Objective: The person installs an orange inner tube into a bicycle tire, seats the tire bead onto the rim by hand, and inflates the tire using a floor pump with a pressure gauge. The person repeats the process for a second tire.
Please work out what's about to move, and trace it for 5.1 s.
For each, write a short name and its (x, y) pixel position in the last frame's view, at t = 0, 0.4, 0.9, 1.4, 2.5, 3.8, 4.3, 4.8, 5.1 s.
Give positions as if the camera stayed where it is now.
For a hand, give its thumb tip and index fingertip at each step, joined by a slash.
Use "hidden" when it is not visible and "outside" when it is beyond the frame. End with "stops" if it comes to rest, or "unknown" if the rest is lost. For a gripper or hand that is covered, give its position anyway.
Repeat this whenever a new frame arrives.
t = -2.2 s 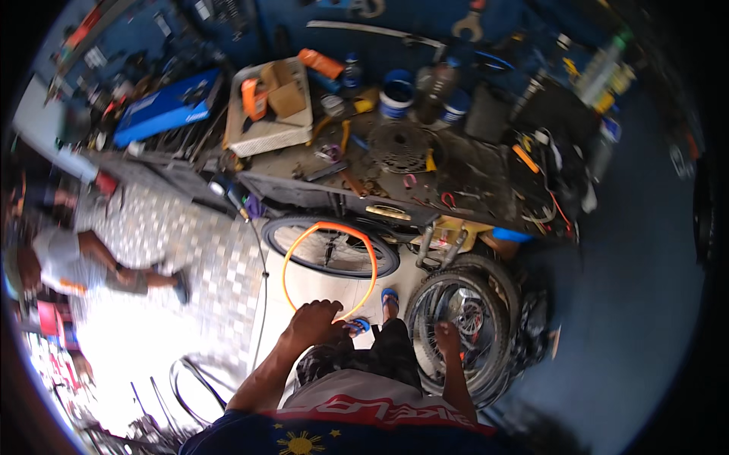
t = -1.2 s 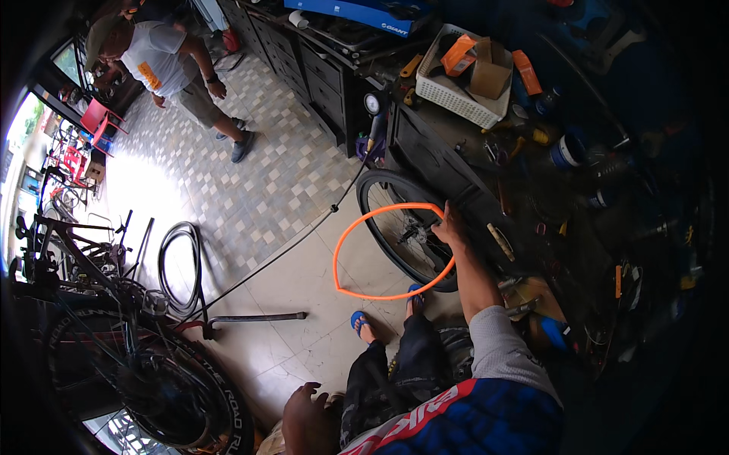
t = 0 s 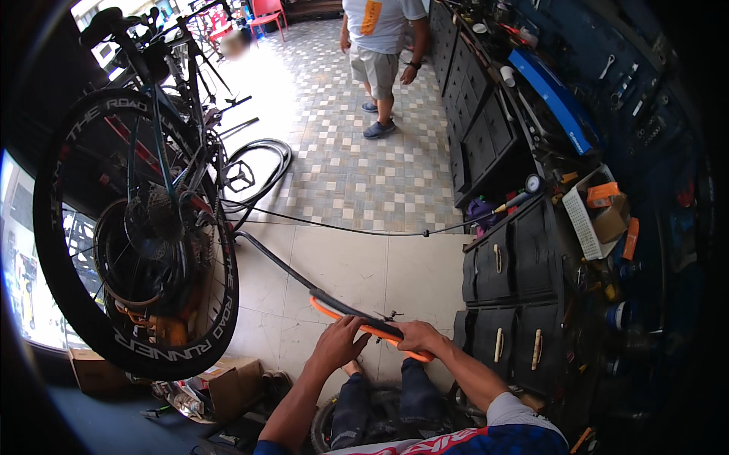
orange inner tube: (370, 330) (360, 373) (367, 326) (358, 303) (391, 322) (418, 315) (418, 316) (420, 316) (419, 323)
bicycle wheel with black tire: (371, 323) (355, 344) (353, 317) (341, 303) (370, 339) (376, 340) stops
left hand: (370, 338)/(366, 323) (371, 379)/(361, 355) (372, 325)/(361, 319) (345, 300)/(341, 303) (351, 366)/(339, 351) (359, 367)/(357, 356) (353, 373)/(340, 368) (378, 365)/(361, 369) (388, 373)/(366, 377)
right hand: (402, 345)/(387, 322) (384, 350)/(369, 349) (374, 345)/(378, 314) (384, 349)/(388, 329) (406, 355)/(400, 342) (415, 357)/(409, 341) (426, 357)/(419, 342) (434, 360)/(426, 349) (435, 373)/(424, 360)

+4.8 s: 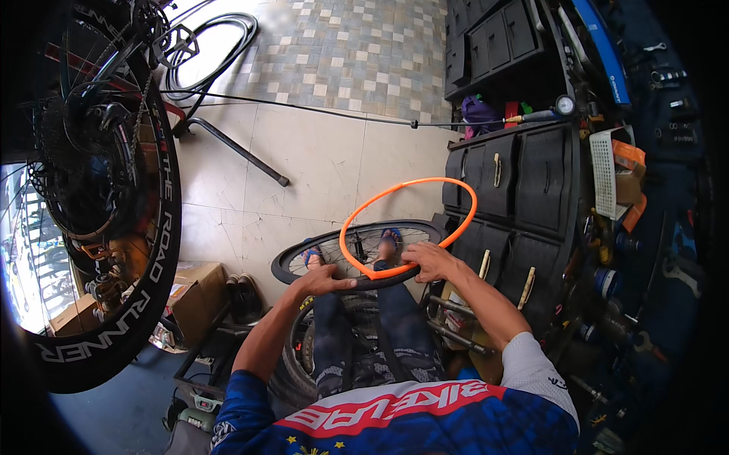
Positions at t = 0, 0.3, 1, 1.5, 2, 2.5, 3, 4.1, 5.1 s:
orange inner tube: (409, 227) (406, 236) (392, 234) (380, 230) (372, 230) (366, 228) (369, 229) (372, 237) (364, 245)
bicycle wheel with black tire: (360, 253) (357, 259) (347, 244) (341, 246) (342, 249) (339, 252) (353, 254) (371, 258) (354, 274)
left hand: (354, 281)/(333, 282) (365, 293)/(339, 293) (344, 298)/(326, 291) (330, 298)/(313, 291) (322, 299)/(306, 291) (328, 299)/(307, 287) (324, 290)/(307, 287) (329, 293)/(309, 289) (350, 326)/(327, 316)
right hand: (416, 278)/(408, 264) (416, 294)/(406, 276) (405, 299)/(411, 275) (409, 274)/(407, 254) (409, 280)/(402, 258) (405, 281)/(396, 261) (407, 286)/(406, 265) (402, 316)/(415, 299) (382, 324)/(395, 306)

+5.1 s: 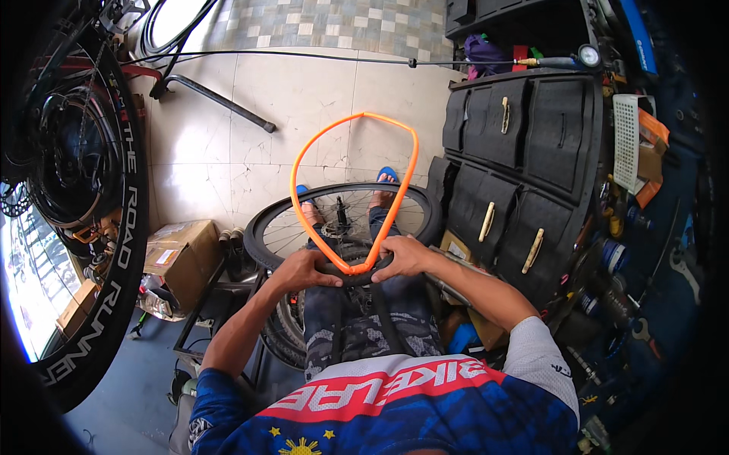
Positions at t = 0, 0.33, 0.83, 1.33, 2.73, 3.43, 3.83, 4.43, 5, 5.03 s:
orange inner tube: (354, 191) (356, 169) (347, 139) (350, 180) (345, 204) (349, 205) (352, 202) (356, 200) (354, 195) (354, 192)
bicycle wheel with black tire: (343, 224) (346, 193) (344, 164) (350, 194) (337, 211) (343, 211) (349, 212) stops
left hand: (339, 284)/(316, 271) (344, 251)/(325, 234) (338, 196)/(314, 186) (347, 264)/(333, 245) (289, 286)/(294, 265) (283, 277)/(290, 263) (280, 275)/(286, 255) (274, 225)/(264, 221) (272, 226)/(268, 215) (273, 226)/(268, 216)
right hand: (375, 281)/(389, 259) (376, 244)/(389, 222) (371, 193)/(386, 173) (385, 265)/(382, 238) (417, 259)/(405, 241) (429, 252)/(420, 241) (433, 240)/(427, 233) (427, 214)/(433, 204) (422, 216)/(423, 214) (422, 216)/(424, 214)

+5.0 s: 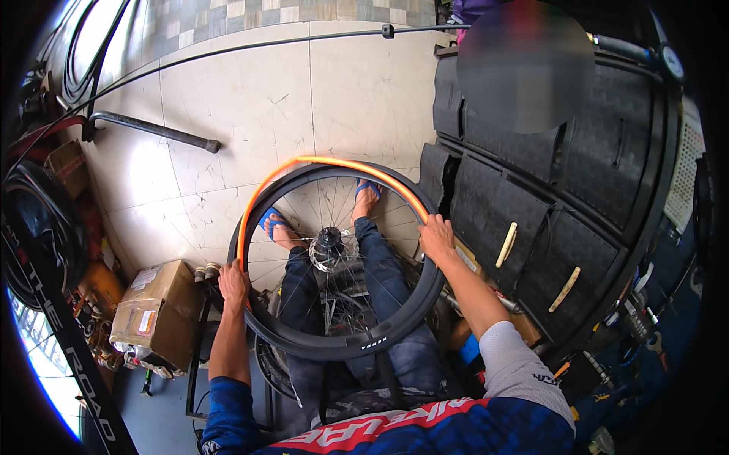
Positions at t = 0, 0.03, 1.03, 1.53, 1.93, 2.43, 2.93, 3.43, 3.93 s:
orange inner tube: (333, 221) (333, 217) (336, 232) (337, 229) (337, 225) (331, 229) (320, 175) (321, 177) (313, 181)
left hand: (244, 274)/(236, 261) (245, 274)/(237, 262) (238, 248)/(237, 249) (233, 253)/(228, 245) (242, 235)/(233, 236) (238, 276)/(226, 270) (240, 287)/(228, 285) (265, 324)/(277, 330) (305, 344)/(310, 339)
right hand: (421, 233)/(421, 229) (421, 233)/(422, 229) (415, 197)/(416, 198) (424, 192)/(420, 181) (408, 182)/(417, 176) (428, 199)/(440, 193) (433, 211)/(445, 209) (437, 263)/(429, 271) (403, 315)/(396, 318)

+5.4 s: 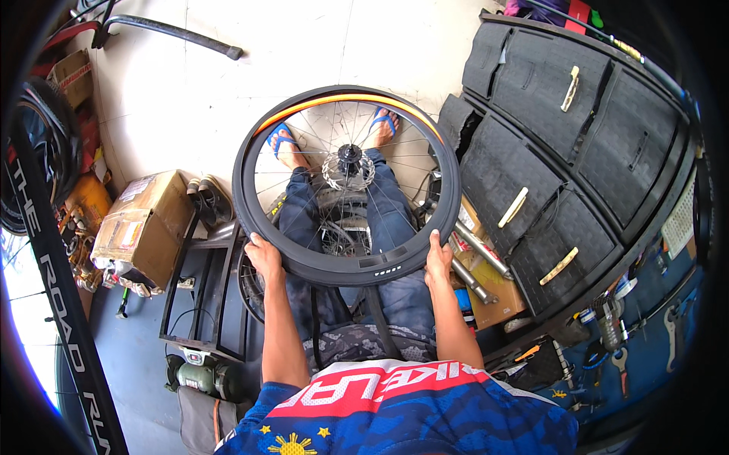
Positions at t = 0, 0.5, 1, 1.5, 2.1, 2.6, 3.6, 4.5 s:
orange inner tube: (345, 98) (351, 96) (341, 97) (337, 99) (335, 94) outside (665, 326) (599, 300)
bicycle wheel with black tire: (347, 171) (348, 171) (344, 173) (345, 176) (337, 179) (459, 228) (580, 338) (505, 302)
left hand: (254, 229)/(260, 241) (254, 227)/(266, 239) (236, 208)/(251, 223) (230, 191)/(243, 208) (221, 157)/(222, 177) (127, 105)/(153, 140) (683, 110)/(626, 85) (649, 69)/(586, 20)
right hand: (436, 230)/(431, 234) (450, 220)/(440, 222) (454, 171)/(450, 186) (456, 165)/(445, 177) (446, 132)/(441, 148) (633, 272)/(616, 251) (577, 401)/(569, 384) (481, 384)/(468, 368)

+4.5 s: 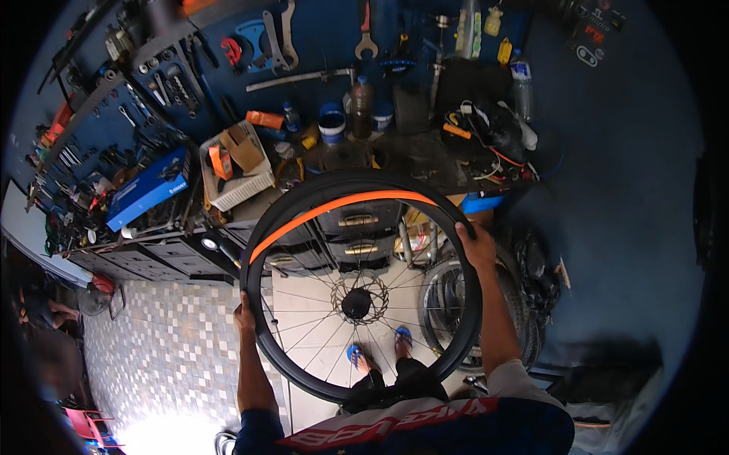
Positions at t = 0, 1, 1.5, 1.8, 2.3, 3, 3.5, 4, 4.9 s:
orange inner tube: (336, 204) (331, 155) (304, 146) (330, 126) (388, 104) (255, 179) (351, 105) stops
bicycle wheel with black tire: (360, 297) (364, 273) (348, 262) (348, 254) (359, 248) stops
left hand: (240, 290)/(251, 307) (221, 269)/(224, 277) (227, 273)/(223, 280) (277, 169)/(250, 134) (366, 110)/(363, 81) (359, 101)/(363, 86) (342, 112)/(343, 86) (303, 117)/(295, 99) (316, 112)/(304, 104)
right hand: (459, 224)/(466, 227) (483, 173)/(497, 177) (458, 146)/(478, 148) (457, 137)/(469, 146) (425, 118)/(431, 93) (405, 135)/(417, 106) (428, 140)/(422, 110) (422, 139)/(415, 108) (413, 138)/(396, 103)

